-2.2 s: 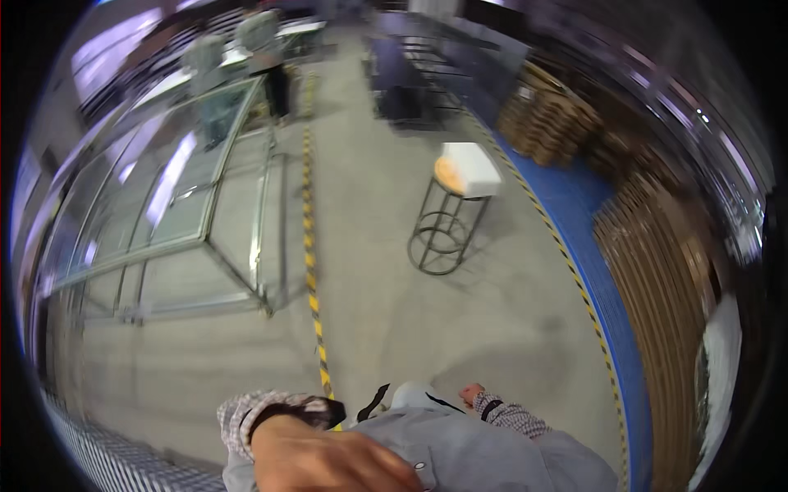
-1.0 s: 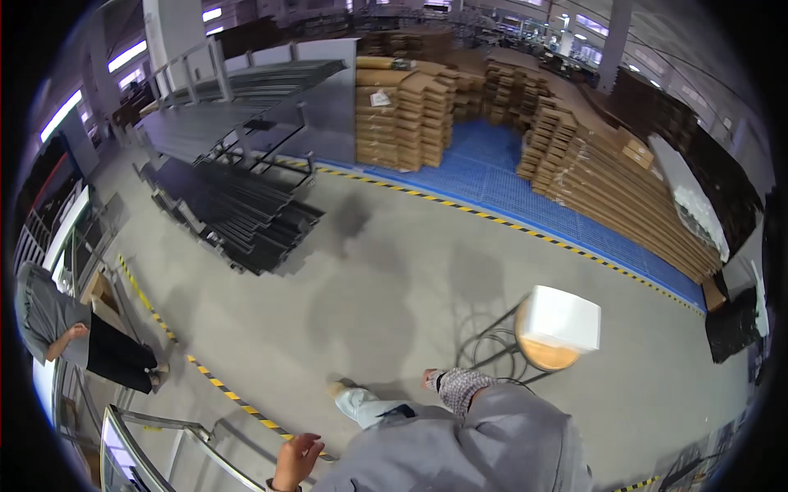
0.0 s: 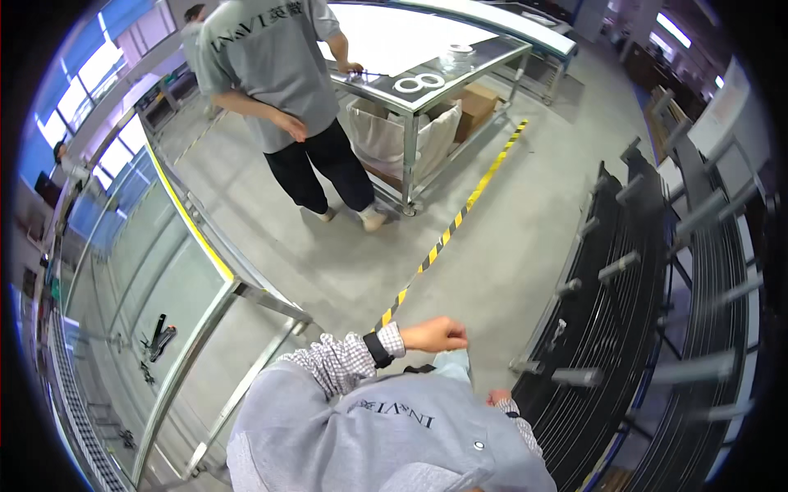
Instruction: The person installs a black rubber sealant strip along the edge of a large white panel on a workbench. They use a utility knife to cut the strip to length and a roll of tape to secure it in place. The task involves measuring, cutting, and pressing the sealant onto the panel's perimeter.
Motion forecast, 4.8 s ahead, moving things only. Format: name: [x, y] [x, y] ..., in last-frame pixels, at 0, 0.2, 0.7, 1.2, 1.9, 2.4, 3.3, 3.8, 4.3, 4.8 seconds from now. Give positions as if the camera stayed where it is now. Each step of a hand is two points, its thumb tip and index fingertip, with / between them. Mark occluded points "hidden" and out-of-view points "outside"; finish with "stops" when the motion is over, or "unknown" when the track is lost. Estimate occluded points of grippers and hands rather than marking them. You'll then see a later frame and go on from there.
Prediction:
left hand: [463, 345]/[460, 345] [472, 253]/[472, 260] [429, 123]/[430, 129] [440, 82]/[441, 87] [407, 80]/[407, 84] [405, 73]/[405, 76] [515, 58]/[513, 59] [486, 53]/[481, 48] [479, 56]/[472, 52] [528, 51]/[526, 52]
right hand: [490, 390]/[487, 395] [513, 329]/[512, 332] [531, 242]/[530, 246] [536, 202]/[538, 203] [521, 138]/[521, 140] [519, 139]/[519, 141] [556, 150]/[558, 152] [558, 112]/[559, 114] [560, 105]/[561, 107] [567, 97]/[568, 98]

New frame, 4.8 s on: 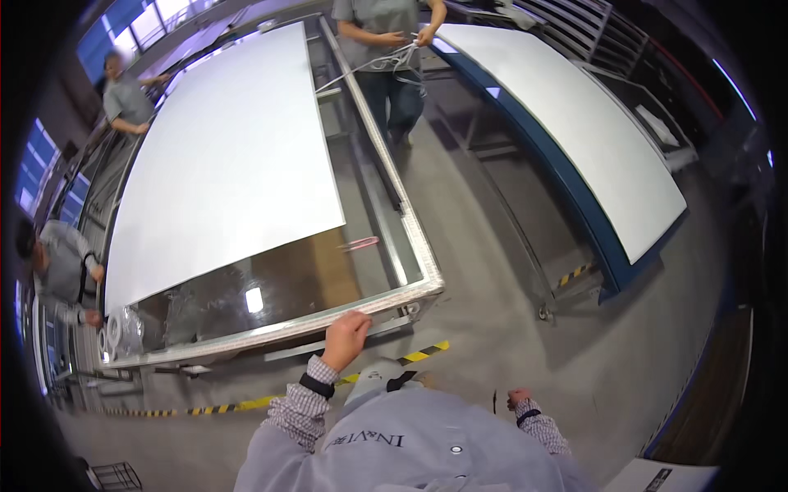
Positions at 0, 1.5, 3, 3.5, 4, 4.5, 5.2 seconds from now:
long black rubber sealant strip: hidden [400, 129] [333, 51] [322, 39] [307, 24] [309, 8] outside
left hand: [370, 325]/[367, 321] [454, 259]/[451, 265] [331, 108]/[329, 107] [332, 103]/[327, 102] [335, 155]/[334, 156] [307, 71]/[303, 70] [310, 26]/[310, 29]
right hand: [509, 393]/[508, 396] [569, 265]/[569, 269] [377, 82]/[379, 85] [313, 58]/[312, 60] [307, 17]/[306, 19] [305, 3]/[303, 5] [309, 1]/[306, 3]

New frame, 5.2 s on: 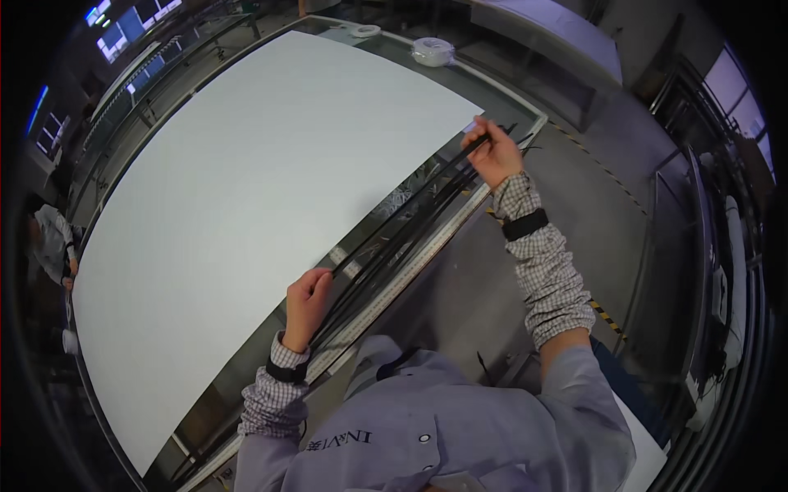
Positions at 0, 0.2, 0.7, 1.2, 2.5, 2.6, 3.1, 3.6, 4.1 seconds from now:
long black rubber sealant strip: [376, 230] [407, 217] [448, 142] [517, 60] [471, 106] [471, 106] [469, 110] stops
left hand: [327, 275]/[328, 275] [344, 281]/[343, 281] [365, 260]/[362, 257] [447, 98]/[454, 101] [463, 124]/[461, 125] [464, 124]/[461, 126] [464, 129]/[461, 130] stops
right hand: [490, 119]/[476, 119] [521, 105]/[508, 106] [516, 88]/[510, 95] [481, 124]/[477, 119] stops

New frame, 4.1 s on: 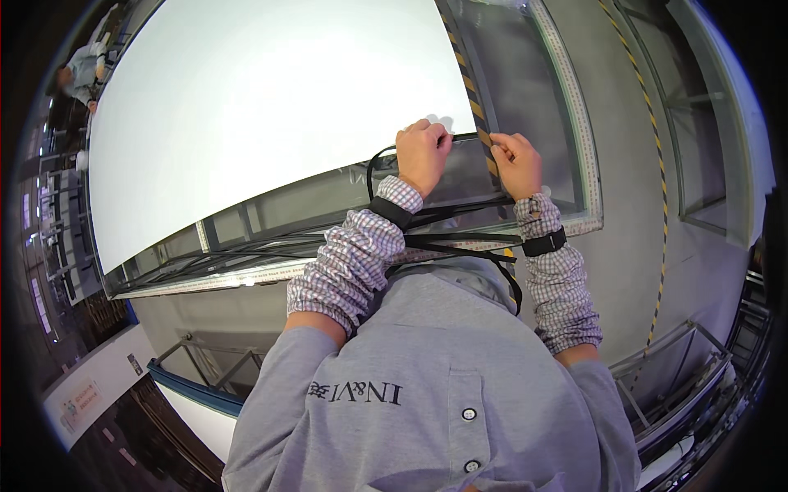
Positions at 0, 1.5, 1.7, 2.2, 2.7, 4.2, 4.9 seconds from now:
long black rubber sealant strip: [369, 166] [402, 148] [401, 146] [398, 148] [388, 153] [391, 152] [420, 142]
plastic-wrapped stack of white tape rolls: outside outside outside outside outside [448, 10] [453, 12]
left hand: [448, 136]/[442, 138] [358, 151]/[355, 152] [357, 148]/[355, 147] [357, 147]/[358, 148] [358, 148]/[355, 143] [418, 34]/[397, 30] [392, 144]/[385, 144]
right hand: [494, 149]/[494, 138] [470, 140]/[470, 140] [465, 144]/[467, 143] [454, 143]/[457, 142] [505, 19]/[516, 13] [489, 13]/[501, 18] [467, 145]/[466, 144]

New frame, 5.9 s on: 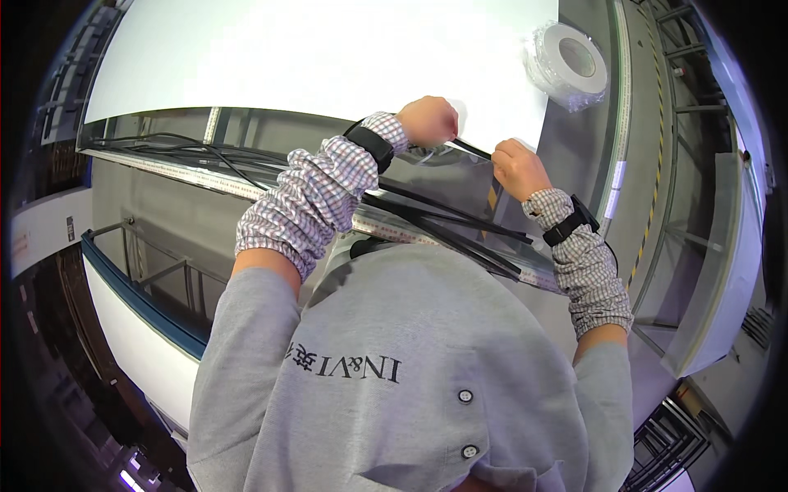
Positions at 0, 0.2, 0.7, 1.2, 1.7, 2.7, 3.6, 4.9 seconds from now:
long black rubber sealant strip: [470, 149] [467, 147] [418, 136] [369, 114] [349, 110] [242, 102] [198, 101] [161, 103]
left hand: [450, 136]/[450, 134] [449, 138]/[450, 135] [379, 123]/[371, 131] [285, 88]/[282, 87] [285, 88]/[283, 85] [174, 96]/[173, 97] [154, 99]/[155, 96] [112, 106]/[112, 108]
right hand: [498, 164]/[501, 164] [491, 162]/[494, 161] [475, 153]/[476, 154] [474, 152]/[475, 153] [436, 139]/[435, 138] [340, 116]/[338, 116] [257, 106]/[256, 106] [267, 107]/[263, 105]

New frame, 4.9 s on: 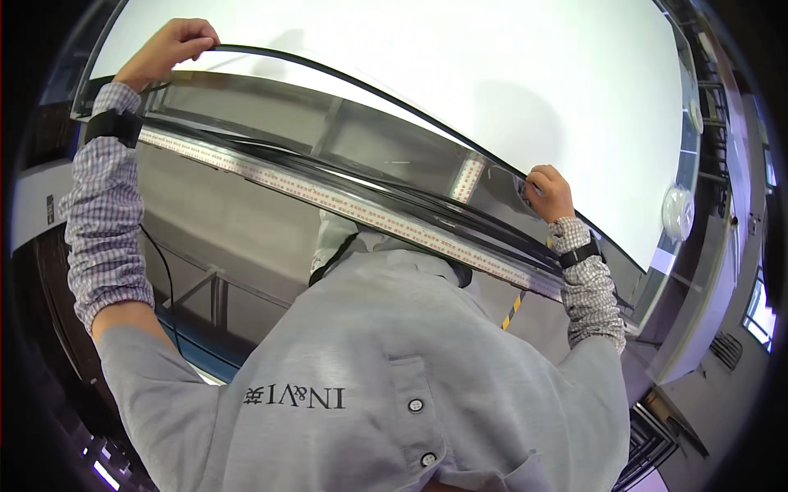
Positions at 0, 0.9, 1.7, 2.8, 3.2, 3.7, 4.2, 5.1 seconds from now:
long black rubber sealant strip: [379, 92] [360, 83] [316, 73] [213, 56] [213, 63] [222, 53] [219, 59] [206, 56]
left hand: [212, 42]/[209, 48] [222, 36]/[218, 40] [233, 47]/[233, 49] [134, 48]/[136, 48] [136, 59]/[138, 60] [138, 43]/[140, 44] [139, 50]/[141, 51] [147, 47]/[149, 49]
right hand: [531, 180]/[531, 178] [481, 154]/[484, 154] [406, 115]/[408, 118] [350, 93]/[347, 90] [345, 93]/[341, 89] [372, 103]/[368, 99] [349, 95]/[347, 93] [287, 77]/[287, 76]

